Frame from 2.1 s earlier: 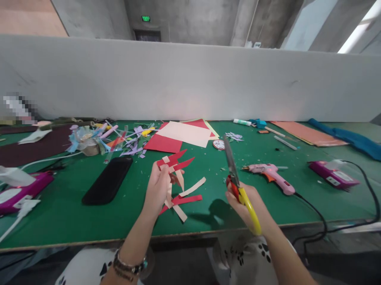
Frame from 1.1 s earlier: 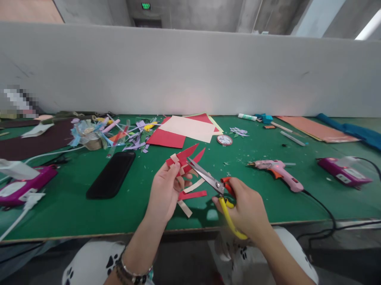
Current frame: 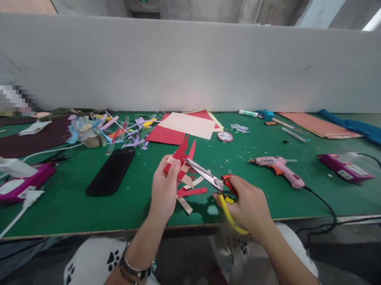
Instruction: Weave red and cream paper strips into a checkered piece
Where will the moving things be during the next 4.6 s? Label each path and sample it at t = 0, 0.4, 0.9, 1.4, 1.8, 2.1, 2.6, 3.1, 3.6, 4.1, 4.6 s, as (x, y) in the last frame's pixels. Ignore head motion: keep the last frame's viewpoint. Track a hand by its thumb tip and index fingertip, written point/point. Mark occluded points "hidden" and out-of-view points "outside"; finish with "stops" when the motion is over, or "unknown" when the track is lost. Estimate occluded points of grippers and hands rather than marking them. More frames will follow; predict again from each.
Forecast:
scissors with red and yellow handles: (219, 186) (219, 186) (219, 187) (222, 188) (244, 172) (233, 173) (216, 188) stops
woven red and cream checkered paper piece: (178, 165) (179, 165) (179, 164) (177, 164) (164, 156) (163, 154) (171, 155) (175, 156) stops
left hand: (179, 159)/(180, 165) (182, 159)/(181, 166) (182, 160)/(182, 165) (179, 159)/(179, 166) (165, 155)/(163, 159) (162, 154)/(161, 161) (172, 154)/(170, 159) (176, 156)/(174, 158) (176, 155)/(173, 156) (176, 156)/(172, 160) (180, 157)/(178, 159)
right hand: (214, 191)/(225, 189) (215, 191)/(225, 189) (215, 191)/(225, 189) (213, 193)/(231, 202) (237, 175)/(248, 186) (229, 178)/(243, 187) (208, 193)/(220, 194) (207, 192)/(219, 194) (208, 194)/(219, 193) (207, 198)/(220, 194) (208, 196)/(222, 196)

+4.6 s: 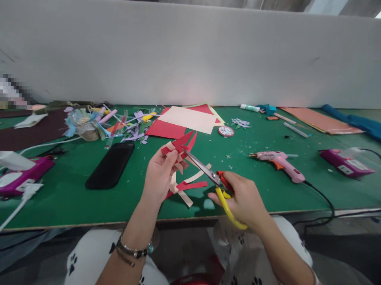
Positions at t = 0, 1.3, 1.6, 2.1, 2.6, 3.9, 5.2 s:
scissors with red and yellow handles: (218, 181) (218, 184) (218, 183) (230, 176) (236, 169) (223, 175) (252, 164)
woven red and cream checkered paper piece: (177, 150) (179, 151) (180, 150) (172, 150) (167, 140) (208, 153) (196, 150)
left hand: (181, 150)/(178, 153) (181, 150)/(180, 155) (182, 149)/(183, 153) (173, 147)/(171, 153) (172, 141)/(161, 127) (185, 154)/(179, 159) (196, 157)/(194, 143)
right hand: (209, 189)/(223, 190) (206, 191)/(228, 196) (206, 190)/(228, 195) (219, 180)/(235, 190) (226, 172)/(242, 182) (221, 177)/(228, 175) (239, 165)/(252, 179)

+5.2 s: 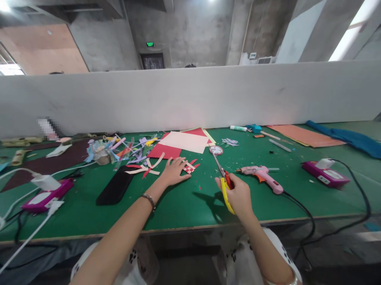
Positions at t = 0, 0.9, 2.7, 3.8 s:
scissors with red and yellow handles: (224, 176) (199, 168) (171, 154) (171, 154)
woven red and cream checkered paper piece: (189, 168) (151, 162) (197, 180) (198, 186)
left hand: (188, 174)/(187, 162) (140, 156)/(140, 171) unknown
right hand: (217, 178)/(229, 189) (200, 173)/(204, 173) (204, 173)/(207, 182) (216, 154)/(212, 155)

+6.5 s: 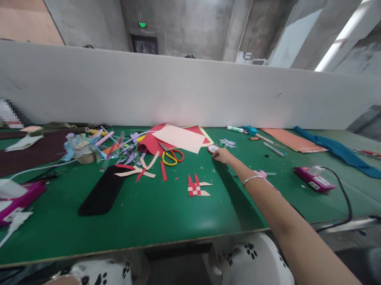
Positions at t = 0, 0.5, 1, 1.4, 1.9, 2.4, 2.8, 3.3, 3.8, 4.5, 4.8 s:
small googly eye: hidden hidden hidden (192, 178) (197, 177) (194, 182) (192, 178) (191, 178) (187, 175) (183, 170) (174, 171)
right hand: (210, 158)/(211, 156) (209, 156)/(209, 153) (205, 152)/(205, 153) (192, 182)/(193, 179) (201, 176)/(202, 174) (199, 178)/(200, 175) (210, 166)/(211, 163) (204, 170)/(203, 169) (192, 180)/(185, 176) (214, 146)/(215, 150) (212, 142)/(213, 140)

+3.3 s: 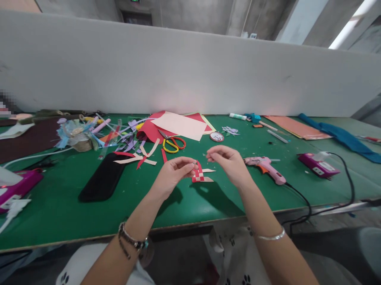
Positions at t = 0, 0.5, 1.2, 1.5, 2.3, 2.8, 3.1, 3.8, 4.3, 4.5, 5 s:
small googly eye: (195, 163) (191, 161) (186, 156) (176, 157) (198, 167) (199, 169) (198, 170) (183, 183) (186, 179) (182, 177) (180, 176)
pink hot glue gun: (263, 165) (263, 165) (263, 165) (263, 165) (263, 165) (263, 165) (263, 165) (263, 165) (270, 155) (257, 153) (237, 169)
left hand: (198, 165)/(196, 163) (195, 163)/(194, 163) (184, 160)/(187, 156) (176, 157)/(179, 157) (197, 168)/(197, 168) (198, 173)/(198, 171) (197, 172)/(196, 172) (182, 184)/(185, 186) (186, 181)/(189, 183) (182, 179)/(185, 179) (179, 178)/(183, 180)
right hand: (209, 155)/(207, 154) (197, 165)/(188, 161) (217, 132)/(218, 137) (215, 129)/(215, 127) (199, 170)/(199, 169) (200, 170)/(199, 170) (201, 172)/(198, 171) (269, 173)/(275, 177) (269, 167)/(272, 168) (245, 170)/(258, 171) (223, 181)/(235, 185)

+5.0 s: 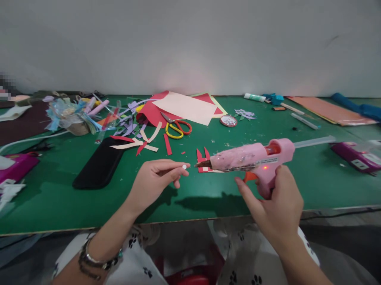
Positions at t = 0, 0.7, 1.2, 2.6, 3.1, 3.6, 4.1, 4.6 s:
small googly eye: (185, 167) (187, 172) (188, 173) (188, 173) (188, 173) (187, 174) (189, 172) (196, 169)
pink hot glue gun: (259, 161) (252, 165) (251, 165) (251, 165) (252, 165) (254, 164) (264, 158) (304, 143)
left hand: (183, 169)/(188, 172) (186, 173)/(192, 175) (187, 174)/(193, 178) (186, 173)/(192, 180) (186, 174)/(192, 179) (185, 175)/(190, 181) (188, 174)/(192, 176) (195, 173)/(198, 171)
right hand: (240, 175)/(257, 181) (239, 178)/(258, 195) (240, 179)/(256, 192) (243, 178)/(258, 194) (243, 178)/(259, 194) (242, 178)/(260, 193) (247, 176)/(264, 189) (283, 156)/(301, 167)

